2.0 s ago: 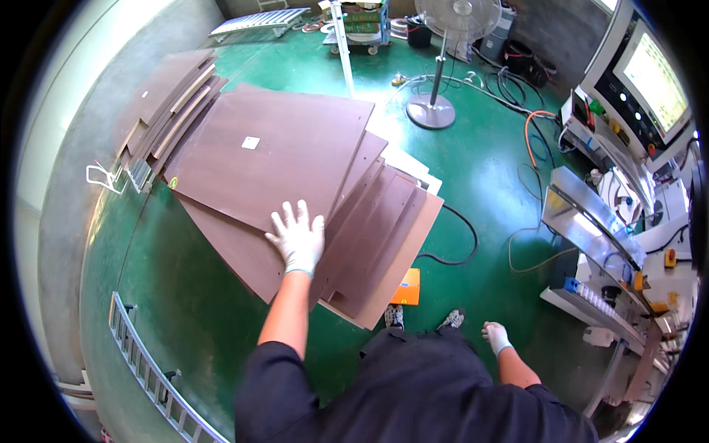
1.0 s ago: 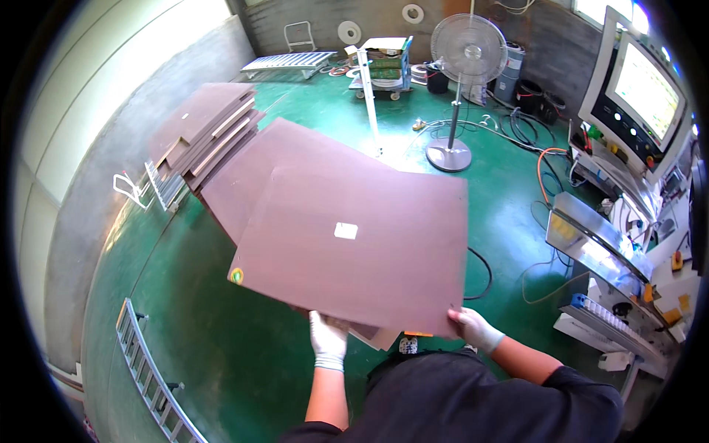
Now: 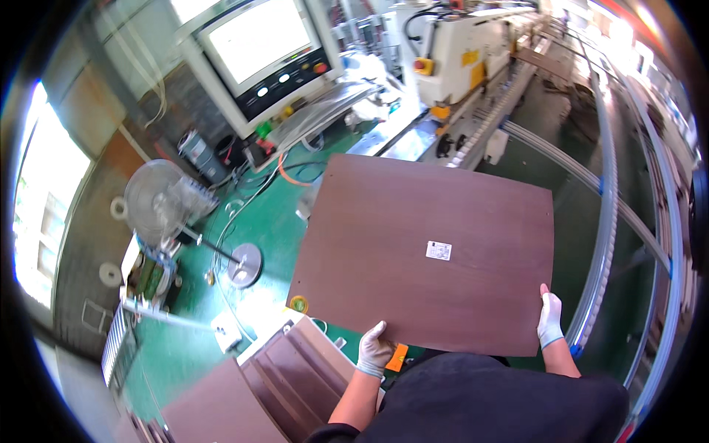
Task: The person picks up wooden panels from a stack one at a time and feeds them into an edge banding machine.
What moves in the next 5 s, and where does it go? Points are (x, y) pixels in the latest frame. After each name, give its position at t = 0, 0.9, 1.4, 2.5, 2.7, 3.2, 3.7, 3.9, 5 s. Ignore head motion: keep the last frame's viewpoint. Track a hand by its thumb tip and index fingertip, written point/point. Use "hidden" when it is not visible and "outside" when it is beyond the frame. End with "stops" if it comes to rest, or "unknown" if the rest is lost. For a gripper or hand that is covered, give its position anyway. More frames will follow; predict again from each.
brown wooden panel with round yellow-green sticker: (427, 253) (471, 216) (464, 180) (496, 152) (502, 144) (512, 115) stops
brown rectangular wooden panel with white label: (216, 410) (216, 410) (216, 410) (216, 410) (216, 410) (216, 410) (216, 410) outside (282, 407)
left hand: (382, 323)/(386, 315) (387, 257)/(393, 271) (349, 241)/(335, 221) (355, 247)/(337, 226) (355, 247)/(337, 225) (357, 239)/(337, 224) outside outside outside/(342, 433)
right hand: (544, 284)/(538, 294) (522, 308)/(518, 305) (528, 277)/(525, 277) (571, 212)/(572, 211) (571, 215)/(571, 215) (435, 272)/(433, 274) (457, 285)/(460, 286) (453, 275)/(453, 277) (345, 313)/(345, 321)

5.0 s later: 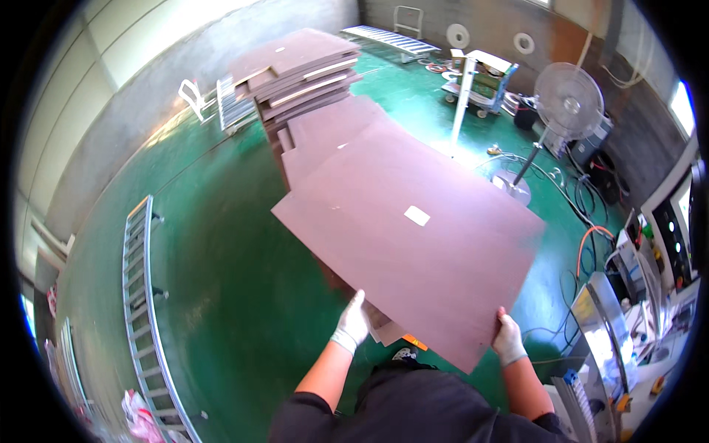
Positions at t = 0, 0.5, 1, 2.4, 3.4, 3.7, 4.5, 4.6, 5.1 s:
brown rectangular wooden panel with white label: (410, 230) (486, 282) (568, 371) (581, 419) outside hidden hidden hidden hidden
brown wooden panel with notched corner: (327, 135) (327, 135) (327, 135) (327, 135) (327, 135) (327, 135) (327, 135) (327, 135) (354, 172)
left hand: (361, 291)/(375, 288) (398, 308)/(406, 303) (482, 315)/(488, 316) (561, 311)/(570, 294) (560, 302)/(569, 285) (558, 303)/(567, 287) (280, 298)/(286, 302) (268, 277)/(275, 281) (314, 242)/(315, 252)
right hand: (502, 310)/(493, 308) (550, 383)/(542, 380) outside outside outside outside (485, 425)/(481, 427) (493, 421)/(490, 422) (461, 357)/(458, 355)

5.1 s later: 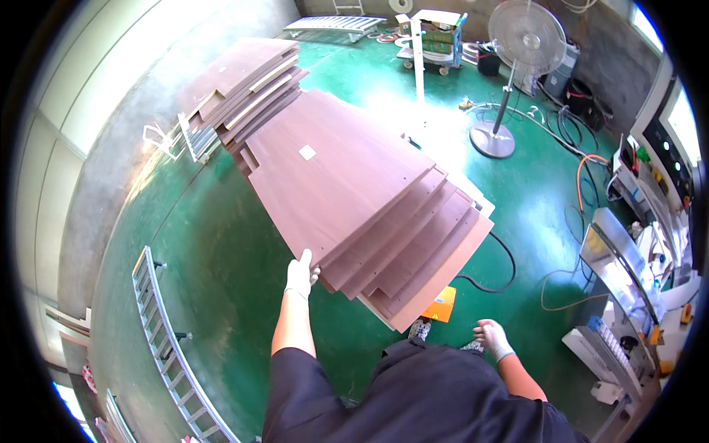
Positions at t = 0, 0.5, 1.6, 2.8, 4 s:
brown wooden panel with notched corner: (327, 172) (364, 220) (523, 259) (582, 374) (612, 384)
left hand: (309, 249)/(313, 259) (418, 321)/(424, 321) (372, 195)/(377, 185) (589, 263)/(596, 253) (594, 265)/(599, 249)
right hand: (484, 325)/(480, 323) (449, 275)/(443, 275) (537, 370)/(524, 367) (476, 437)/(472, 433) outside

